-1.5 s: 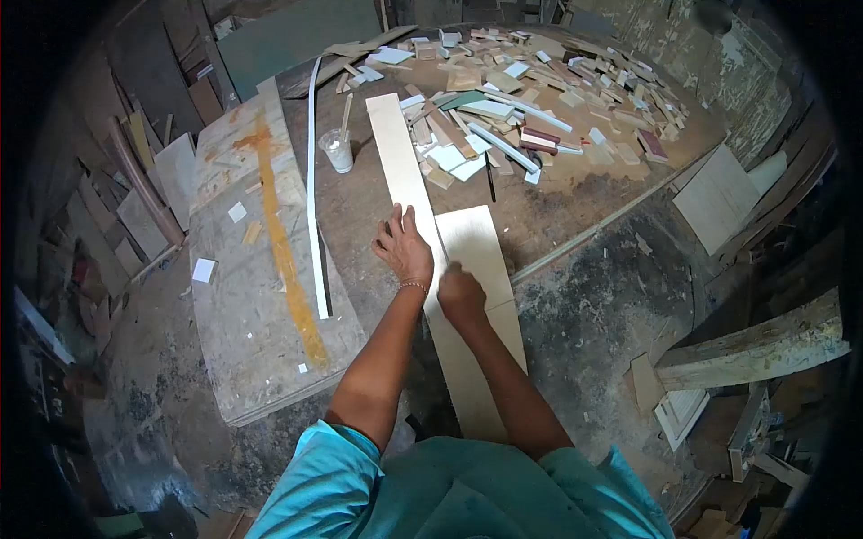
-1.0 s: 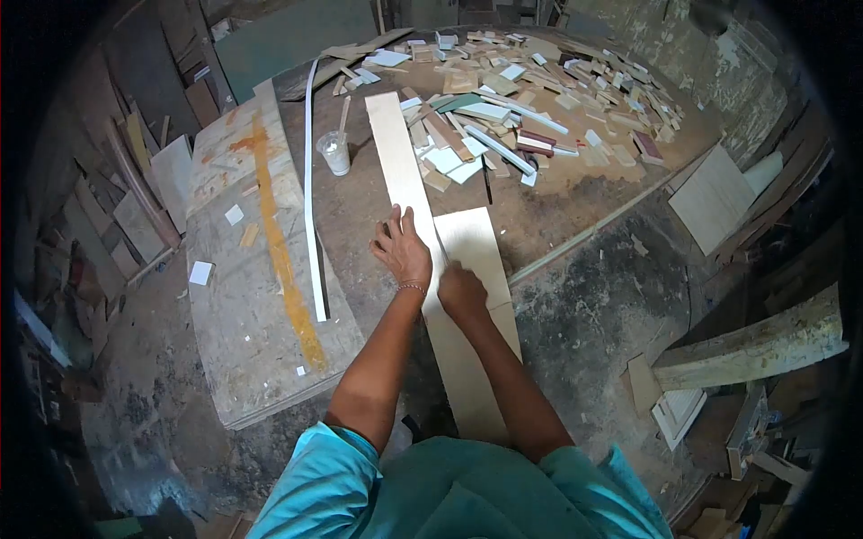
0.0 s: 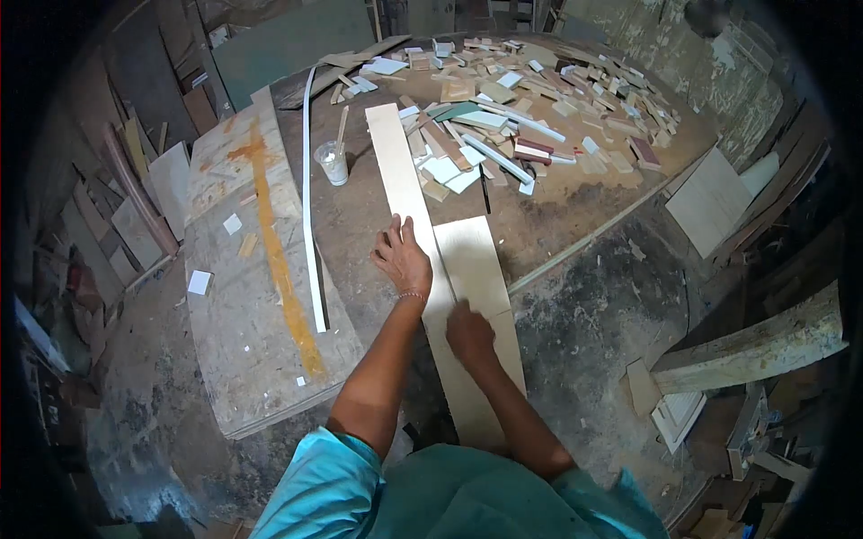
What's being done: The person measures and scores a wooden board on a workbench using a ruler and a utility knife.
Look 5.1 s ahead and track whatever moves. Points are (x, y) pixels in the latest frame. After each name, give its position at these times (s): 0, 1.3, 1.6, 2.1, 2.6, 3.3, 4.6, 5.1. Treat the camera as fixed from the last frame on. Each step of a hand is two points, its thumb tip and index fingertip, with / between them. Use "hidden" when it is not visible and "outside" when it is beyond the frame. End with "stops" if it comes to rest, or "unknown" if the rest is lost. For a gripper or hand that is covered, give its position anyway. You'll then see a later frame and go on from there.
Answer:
thin metal-bladed knife: (452, 286) (442, 256) (449, 299) (455, 293) (453, 285) (450, 267) (450, 273) (454, 281)
left hand: (409, 241)/(408, 221) (409, 240)/(407, 221) (409, 239)/(407, 219) (408, 244)/(407, 219) (414, 238)/(408, 217) (413, 251)/(416, 226) (417, 263)/(420, 238) (420, 260)/(420, 239)
right hand: (456, 318)/(464, 316) (444, 272)/(449, 276) (445, 330)/(451, 327) (465, 328)/(472, 330) (459, 317)/(466, 313) (457, 299)/(465, 298) (455, 299)/(463, 300) (460, 312)/(469, 311)

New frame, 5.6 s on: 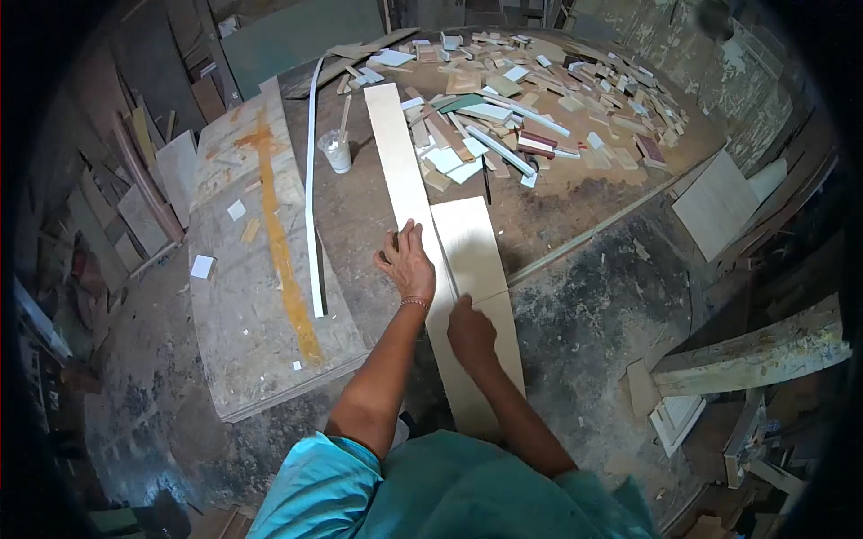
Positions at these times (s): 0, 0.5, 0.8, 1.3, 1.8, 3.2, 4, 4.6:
thin metal-bladed knife: (452, 279) (457, 285) (445, 247) (445, 252) (448, 265) (449, 265) (443, 239) (452, 268)
right hand: (457, 310)/(464, 311) (464, 314)/(471, 314) (448, 271)/(453, 272) (448, 274)/(454, 276) (451, 289)/(458, 290) (451, 293)/(460, 293) (440, 258)/(449, 261) (451, 294)/(461, 290)

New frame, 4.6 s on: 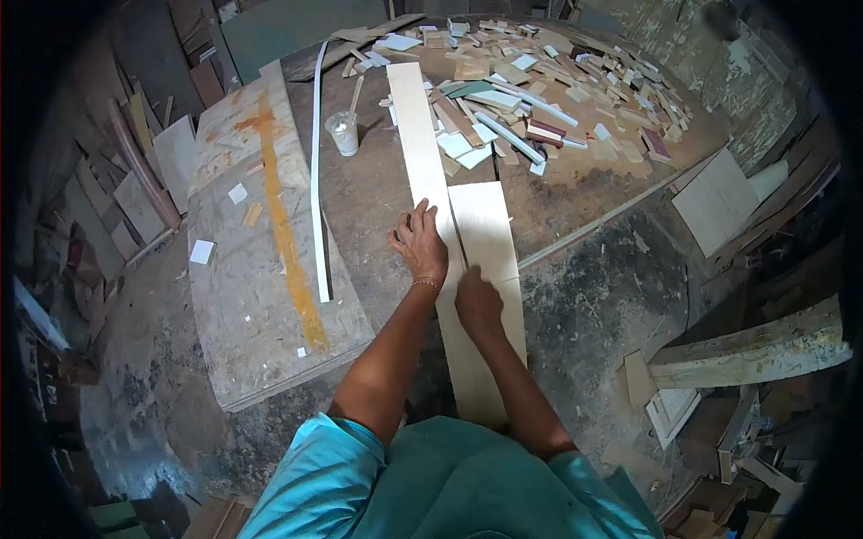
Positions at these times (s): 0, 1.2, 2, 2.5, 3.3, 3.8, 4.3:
right hand: (463, 279)/(472, 275) (471, 275)/(476, 274) (467, 274)/(472, 275) (464, 266)/(467, 267) (467, 261)/(473, 265) (469, 275)/(474, 277) (470, 278)/(477, 281)

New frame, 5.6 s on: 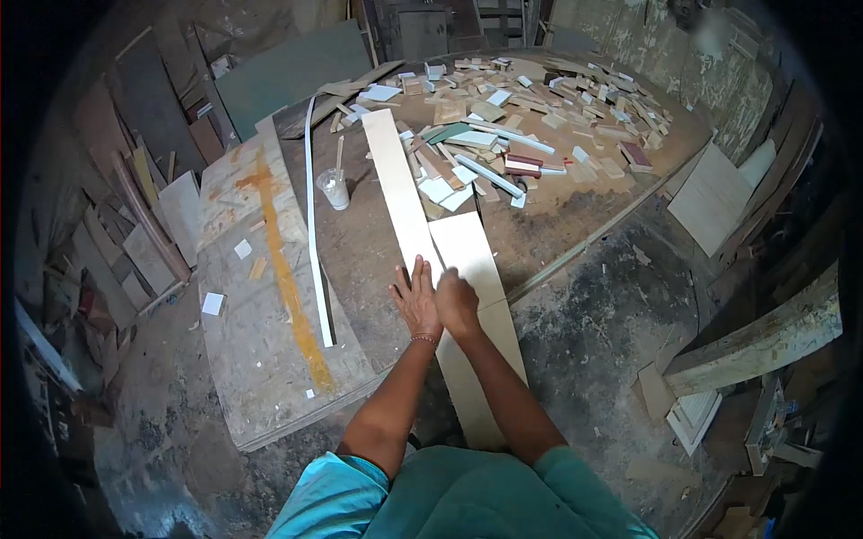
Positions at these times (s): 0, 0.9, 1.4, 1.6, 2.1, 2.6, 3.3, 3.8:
thin metal-bladed knife: (442, 261) (449, 280) (449, 278) (442, 262) (442, 262) (443, 266) (452, 290) (451, 281)
right hand: (441, 277)/(449, 281) (450, 296)/(458, 301) (450, 297)/(461, 302) (441, 277)/(450, 282) (439, 278)/(449, 281) (440, 284)/(451, 285) (453, 314)/(462, 319) (452, 302)/(459, 305)

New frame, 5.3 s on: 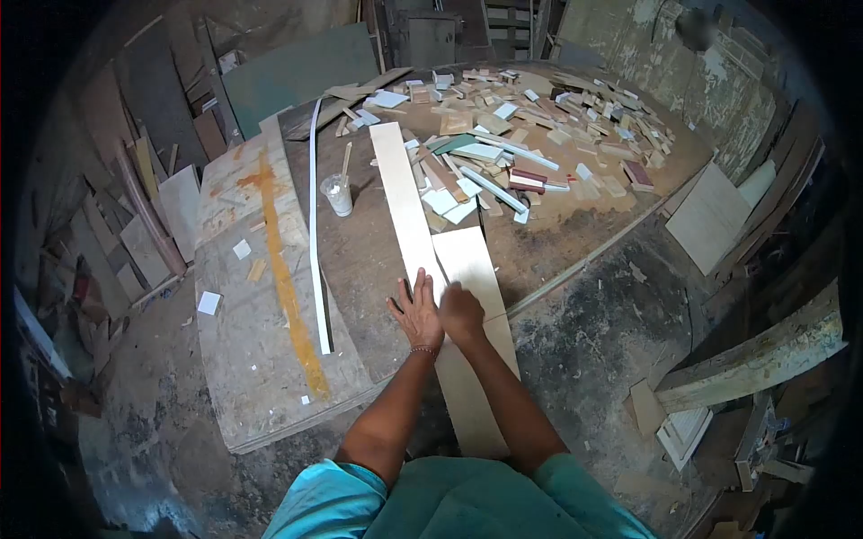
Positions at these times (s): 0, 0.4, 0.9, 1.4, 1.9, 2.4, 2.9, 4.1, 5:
right hand: (446, 292)/(454, 296) (454, 311)/(461, 314) (441, 298)/(452, 299) (447, 292)/(455, 295) (447, 297)/(456, 301) (444, 296)/(454, 299) (448, 310)/(458, 312) (440, 280)/(448, 284) (443, 285)/(450, 289)

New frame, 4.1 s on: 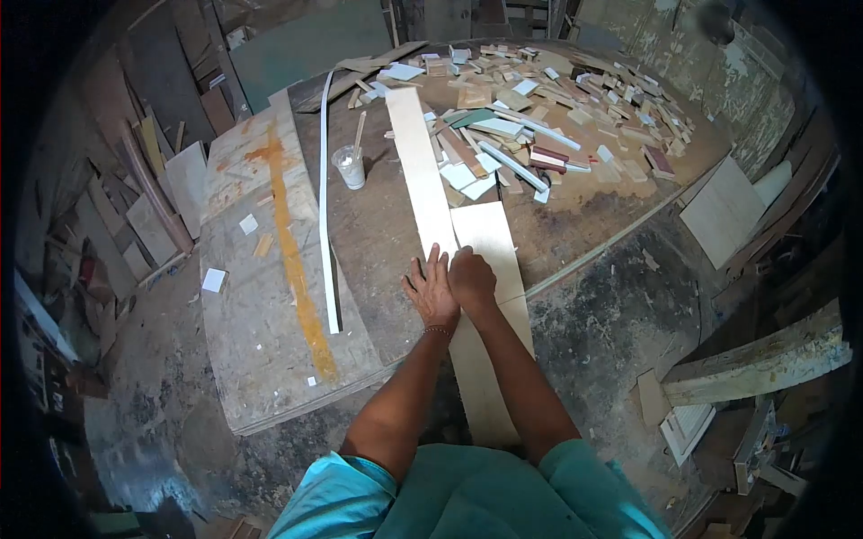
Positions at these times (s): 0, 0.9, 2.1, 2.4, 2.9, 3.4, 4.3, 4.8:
thin metal-bladed knife: (458, 244) (462, 249) (458, 240) (458, 249) (457, 245) (460, 253) (462, 259) (468, 269)
right hand: (458, 258)/(465, 263) (461, 264)/(468, 268) (456, 256)/(465, 258) (457, 267)/(465, 269) (455, 262)/(464, 264) (461, 267)/(468, 273) (462, 276)/(472, 279) (470, 289)/(479, 293)

